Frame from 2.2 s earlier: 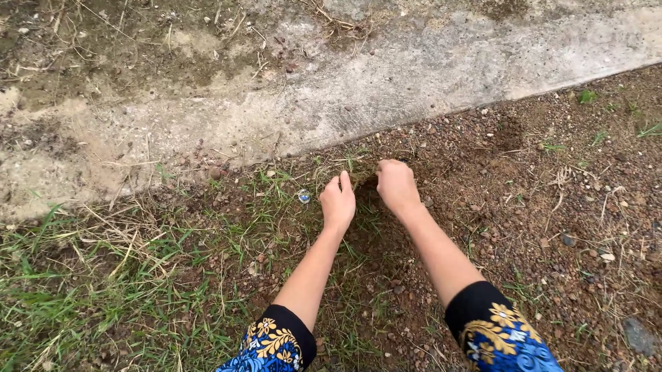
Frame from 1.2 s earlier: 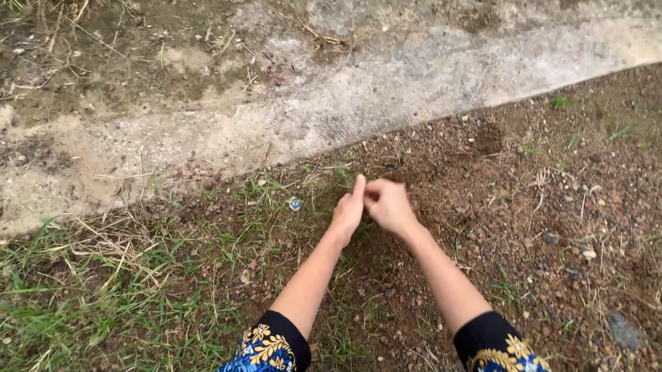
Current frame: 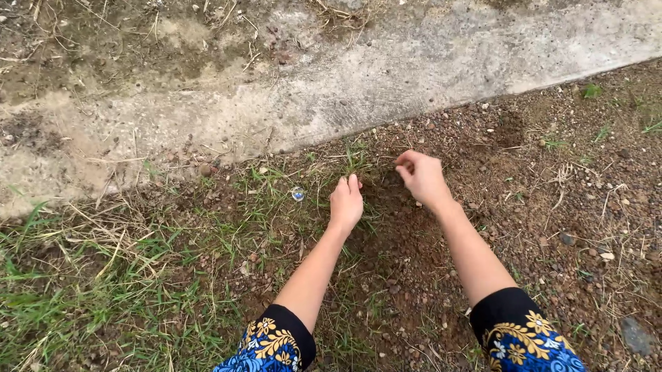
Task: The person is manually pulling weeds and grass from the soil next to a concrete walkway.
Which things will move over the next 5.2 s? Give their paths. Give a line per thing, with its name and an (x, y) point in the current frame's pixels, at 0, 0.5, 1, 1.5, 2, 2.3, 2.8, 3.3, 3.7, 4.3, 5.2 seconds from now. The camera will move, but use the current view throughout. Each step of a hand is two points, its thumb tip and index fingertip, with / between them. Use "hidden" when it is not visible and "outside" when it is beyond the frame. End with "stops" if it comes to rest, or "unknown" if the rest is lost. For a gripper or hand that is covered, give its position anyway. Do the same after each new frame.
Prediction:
bunch of grass and weeds: (354, 167) (349, 170) (349, 172) (299, 179) (324, 162) (290, 165) (301, 165) (303, 168) (267, 166) (279, 170) (267, 204)
left hand: (355, 176)/(362, 189) (349, 178)/(357, 191) (346, 180)/(355, 193) (294, 187)/(297, 190) (325, 167)/(326, 175) (289, 174)/(303, 182) (301, 177)/(311, 183) (304, 177)/(310, 182) (267, 171)/(285, 179) (278, 176)/(287, 182) (268, 218)/(278, 221)
right hand: (396, 172)/(395, 166) (388, 177)/(385, 176) (379, 192)/(375, 187) (318, 221)/(317, 226) (367, 149)/(360, 146) (367, 149)/(364, 149) (371, 155)/(373, 152) (346, 175)/(350, 176) (294, 194)/(284, 190) (318, 158)/(318, 157) (329, 194)/(328, 191)

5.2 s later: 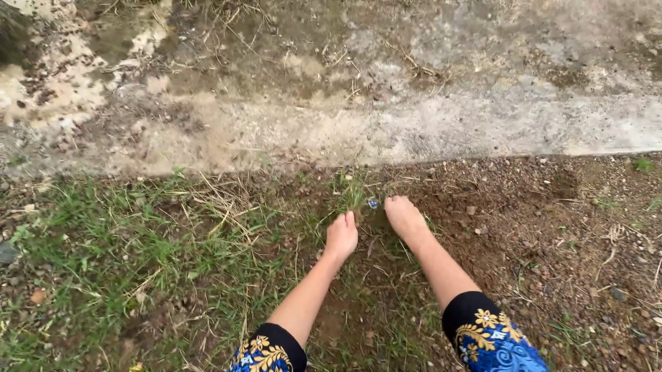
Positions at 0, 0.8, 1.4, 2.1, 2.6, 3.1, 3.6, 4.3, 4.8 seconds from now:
bunch of grass and weeds: (351, 204) (346, 218) (343, 247) (383, 306) (382, 306) (394, 285) (446, 339) (446, 348) (449, 354)
left hand: (353, 214)/(354, 221) (343, 230)/(349, 238) (339, 261)/(346, 272) (385, 318)/(379, 319) (383, 315)/(376, 316) (392, 292)/(393, 300) (445, 346)/(432, 357) (447, 364)/(428, 349) (450, 371)/(432, 355)
right hand: (392, 212)/(390, 209) (398, 237)/(403, 233) (360, 327)/(391, 294) (403, 327)/(406, 333) (425, 340)/(423, 342) (387, 336)/(396, 324) outside outside outside

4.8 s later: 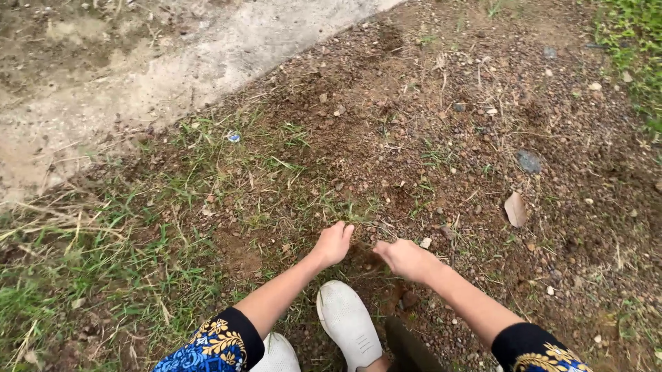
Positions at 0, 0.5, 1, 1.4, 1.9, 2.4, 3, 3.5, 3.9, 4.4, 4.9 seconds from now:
bunch of grass and weeds: (353, 218) (355, 220) (357, 222) (362, 220) (332, 204) (359, 187) (382, 184) (373, 175) (380, 158) (388, 152) (369, 151)
left hand: (355, 228)/(345, 228) (356, 229)/(347, 229) (358, 233)/(349, 234) (364, 225)/(355, 228) (330, 210)/(327, 221) (361, 198)/(353, 204) (389, 189)/(371, 192) (378, 183)/(361, 187) (404, 158)/(380, 174) (390, 156)/(378, 165) (369, 155)/(365, 168)
right hand: (382, 252)/(382, 256) (385, 274)/(392, 272) (393, 274)/(397, 278) (402, 254)/(394, 263) (371, 227)/(376, 232) (395, 218)/(393, 201) (410, 229)/(409, 232) (397, 213)/(394, 220) (371, 192)/(372, 200) (423, 157)/(424, 149) (439, 165)/(443, 165)

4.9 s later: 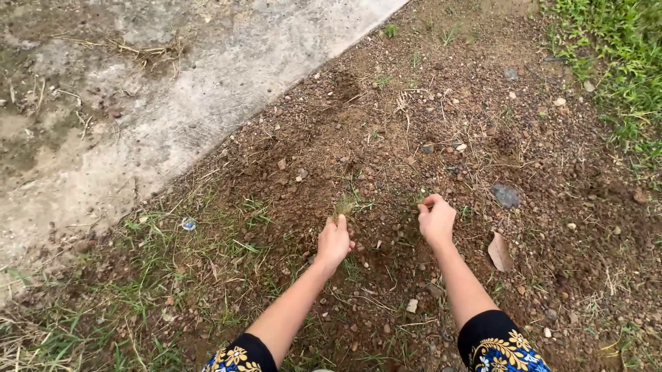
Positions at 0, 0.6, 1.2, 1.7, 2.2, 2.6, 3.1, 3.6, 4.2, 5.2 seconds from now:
bunch of grass and weeds: (341, 210) (393, 202) (394, 203) (394, 203) (394, 202) (399, 195) (396, 203) (395, 205) (418, 212) (413, 205)
left hand: (341, 218)/(340, 226) (394, 206)/(383, 211) (394, 209)/(383, 214) (393, 208)/(384, 213) (399, 207)/(388, 214) (404, 198)/(397, 212) (399, 208)/(405, 220) (403, 207)/(393, 214) (414, 220)/(410, 211) (416, 212)/(400, 205)
right hand: (418, 208)/(421, 206) (418, 215)/(427, 213) (416, 215)/(423, 215) (424, 215)/(425, 213) (437, 213)/(433, 218) (402, 207)/(405, 206) (438, 212)/(423, 193) (432, 208)/(430, 197) (433, 218)/(429, 214) (423, 218)/(424, 217)

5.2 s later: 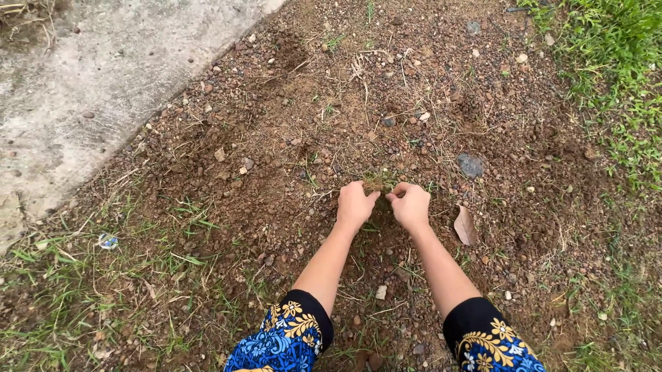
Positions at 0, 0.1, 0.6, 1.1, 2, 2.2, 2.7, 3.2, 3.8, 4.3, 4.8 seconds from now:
bunch of grass and weeds: (375, 187) (375, 186) (374, 187) (373, 187) (381, 193) (381, 190) (376, 190) (377, 190) (352, 166) (304, 209) (259, 266)
left hand: (379, 195)/(362, 186) (379, 193)/(362, 185) (381, 196)/(365, 187) (378, 199)/(363, 190) (380, 209)/(373, 200) (374, 199)/(368, 195) (376, 201)/(369, 195) (374, 204)/(370, 196) (366, 175)/(359, 186) (306, 235)/(296, 235) (261, 286)/(259, 280)
right hand: (388, 197)/(389, 196) (386, 198)/(387, 196) (388, 196)/(385, 196) (396, 198)/(395, 195) (395, 205)/(396, 200) (395, 202)/(395, 199) (384, 191)/(381, 196) (390, 196)/(387, 198) (367, 225)/(372, 193) (428, 224)/(428, 221) (408, 266)/(408, 261)

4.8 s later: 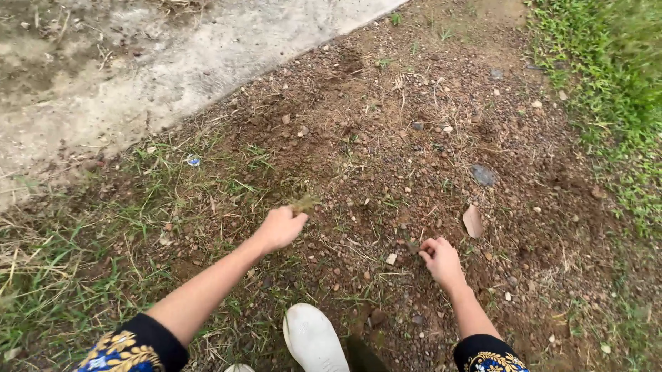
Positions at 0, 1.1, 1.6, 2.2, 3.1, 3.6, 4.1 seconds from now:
bunch of grass and weeds: (302, 205) (285, 193) (196, 207) (208, 191) (142, 172) (152, 162) (166, 162)
left hand: (302, 218)/(298, 220) (283, 197)/(280, 208) (202, 213)/(205, 226) (219, 192)/(217, 200) (159, 194)/(144, 193) (162, 184)/(154, 189) (185, 185)/(157, 181)
right hand: (421, 255)/(421, 251) (309, 225)/(308, 218) (292, 197)/(280, 187) (282, 188)/(277, 184) (182, 172)/(150, 165) (210, 160)/(230, 151) (220, 161)/(225, 159)

